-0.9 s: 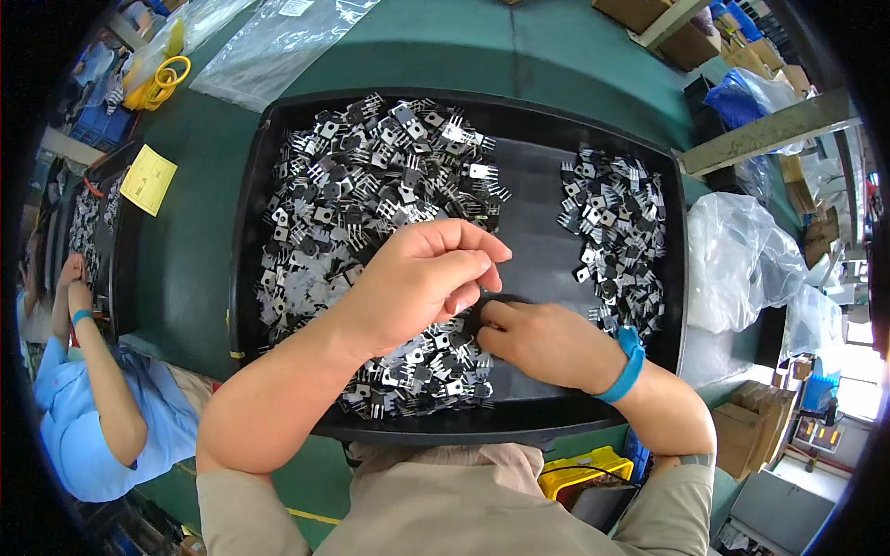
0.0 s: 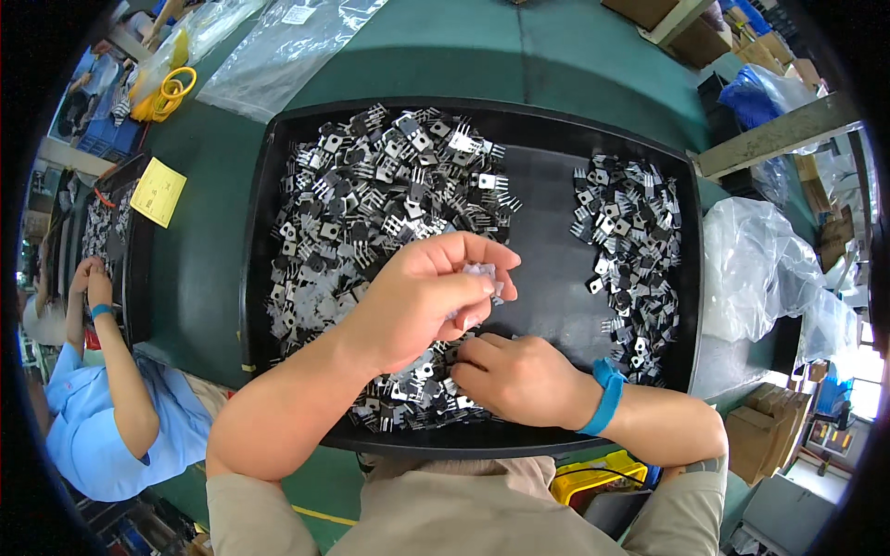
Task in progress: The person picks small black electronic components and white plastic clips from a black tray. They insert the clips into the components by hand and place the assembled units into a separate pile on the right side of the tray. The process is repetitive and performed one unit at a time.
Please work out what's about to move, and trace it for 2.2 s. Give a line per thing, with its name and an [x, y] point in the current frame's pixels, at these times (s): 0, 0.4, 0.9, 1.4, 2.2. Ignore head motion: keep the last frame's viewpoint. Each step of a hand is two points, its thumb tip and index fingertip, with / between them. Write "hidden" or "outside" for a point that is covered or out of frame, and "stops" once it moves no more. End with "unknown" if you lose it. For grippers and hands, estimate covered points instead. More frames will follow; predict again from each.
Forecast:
bunch of white plastic clips: [480, 278] [480, 281] [483, 301] [478, 299] [470, 313]
black three-pin electronic component: hidden [540, 327] [538, 315] [539, 316] [522, 325]
single white plastic clip: hidden [512, 303] [511, 319] [519, 317] [508, 325]
left hand: [487, 285]/[512, 264] [506, 303]/[513, 272] [507, 329]/[521, 291] [507, 327]/[514, 307] [504, 331]/[501, 332]
right hand: [472, 390]/[465, 373] [543, 339]/[546, 317] [551, 332]/[549, 307] [550, 331]/[546, 311] [530, 337]/[525, 316]

